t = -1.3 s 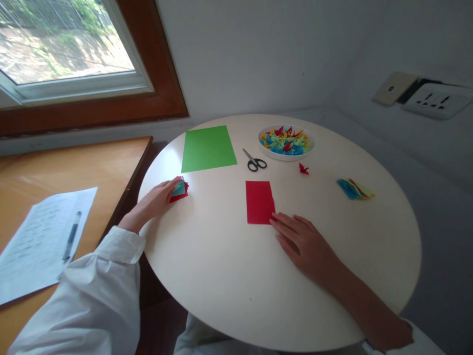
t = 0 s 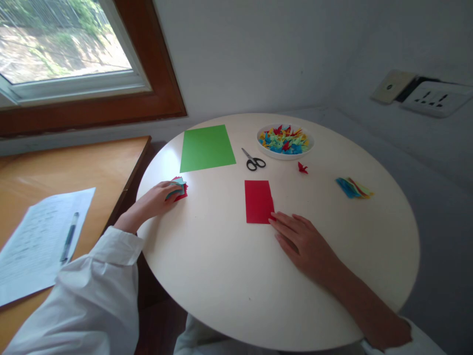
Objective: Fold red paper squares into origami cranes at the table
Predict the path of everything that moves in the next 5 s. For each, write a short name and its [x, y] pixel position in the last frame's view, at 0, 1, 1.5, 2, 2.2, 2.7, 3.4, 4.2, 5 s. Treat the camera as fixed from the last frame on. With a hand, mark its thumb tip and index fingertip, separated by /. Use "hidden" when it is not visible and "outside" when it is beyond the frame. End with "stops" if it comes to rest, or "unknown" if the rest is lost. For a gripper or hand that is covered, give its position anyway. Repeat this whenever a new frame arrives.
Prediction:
bunch of light blue paper squares: [178, 184] [177, 189] [178, 187] [177, 187] [176, 187] [158, 176] [213, 186] [217, 190] [217, 190]

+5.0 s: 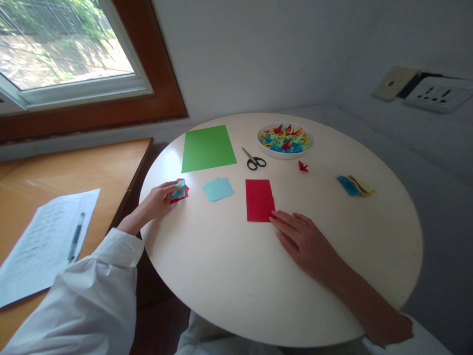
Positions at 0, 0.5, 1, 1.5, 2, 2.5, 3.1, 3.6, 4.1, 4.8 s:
bunch of light blue paper squares: [218, 189] [218, 189] [218, 189] [218, 189] [219, 189] [218, 188] [220, 186] [198, 174] [174, 185] hidden

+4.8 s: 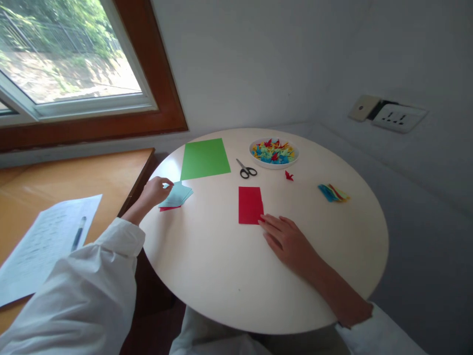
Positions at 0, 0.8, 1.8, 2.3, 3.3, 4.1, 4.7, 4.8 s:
red paper sheet: [251, 205] [251, 205] [258, 203] [260, 206] [265, 212] [266, 230] [280, 235] [280, 235]
right hand: [267, 233]/[256, 223] [265, 233]/[255, 220] [265, 232]/[257, 225] [271, 221]/[265, 218] [265, 222]/[271, 215] [271, 219]/[266, 214] [283, 218]/[288, 224] [287, 218]/[292, 224]

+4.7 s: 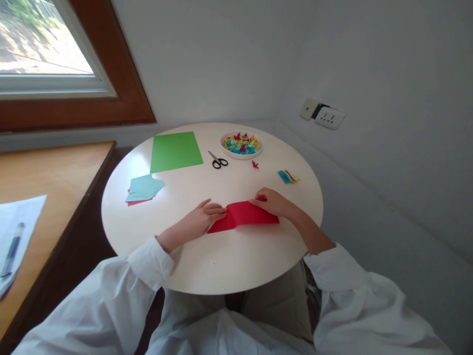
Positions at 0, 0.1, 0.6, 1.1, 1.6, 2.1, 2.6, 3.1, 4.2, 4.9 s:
red paper sheet: [248, 214] [248, 215] [249, 216] [249, 219] [248, 219] [248, 217] [230, 210] [216, 209] [212, 202] [229, 208]
left hand: [216, 219]/[229, 216] [215, 220]/[229, 216] [221, 221]/[230, 214] [216, 224]/[231, 216] [218, 223]/[231, 216] [222, 219]/[228, 213] [221, 218]/[220, 215] [208, 215]/[214, 206] [223, 215]/[226, 216] [218, 205]/[222, 213]
right hand: [250, 200]/[255, 205] [254, 200]/[258, 205] [259, 201]/[263, 207] [262, 207]/[266, 213] [263, 205]/[267, 212] [263, 201]/[268, 208] [249, 192]/[237, 199] [233, 223]/[224, 217] [231, 213]/[226, 215] [240, 204]/[236, 208]

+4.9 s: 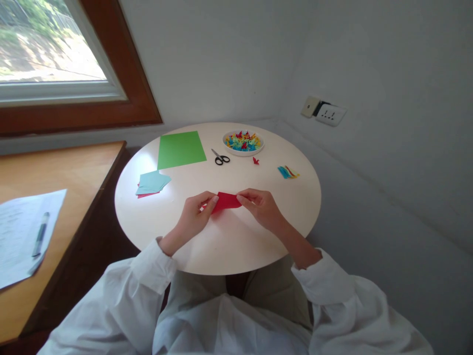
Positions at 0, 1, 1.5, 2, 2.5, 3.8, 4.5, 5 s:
red paper sheet: [227, 201] [227, 213] [227, 213] [247, 213] [235, 214] [237, 200] [238, 207] [240, 201]
left hand: [217, 198]/[220, 205] [223, 198]/[224, 200] [220, 206]/[225, 209] [202, 196]/[203, 199] [226, 202]/[230, 206] [222, 204]/[219, 186] [230, 214]/[225, 192] [225, 209]/[229, 214]
right hand: [237, 197]/[234, 201] [238, 200]/[236, 204] [237, 203]/[232, 208] [258, 193]/[255, 199] [244, 200]/[240, 201] [249, 201]/[241, 197] [253, 203]/[241, 191] [257, 202]/[244, 192]

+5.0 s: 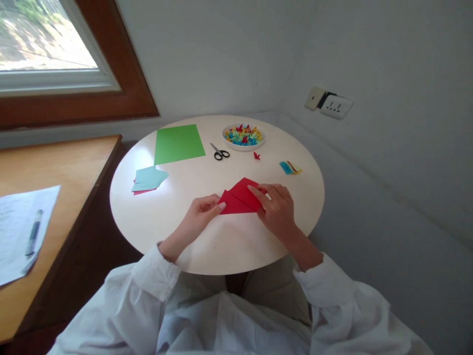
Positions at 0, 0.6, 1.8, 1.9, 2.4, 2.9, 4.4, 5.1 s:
red paper sheet: [243, 196] [247, 203] [241, 216] [241, 216] [241, 220] [241, 216] [212, 138] [192, 153]
left hand: [228, 205]/[232, 210] [216, 211]/[209, 219] [209, 219]/[218, 213] [209, 220]/[219, 211] [209, 220]/[218, 211] [216, 223]/[220, 208] [221, 227]/[216, 201] [221, 228]/[211, 202]
right hand: [259, 198]/[246, 187] [258, 186]/[250, 184] [252, 200]/[249, 194] [253, 201]/[248, 196] [255, 207]/[246, 205] [260, 209]/[257, 196] [229, 135]/[222, 134] [203, 152]/[204, 159]

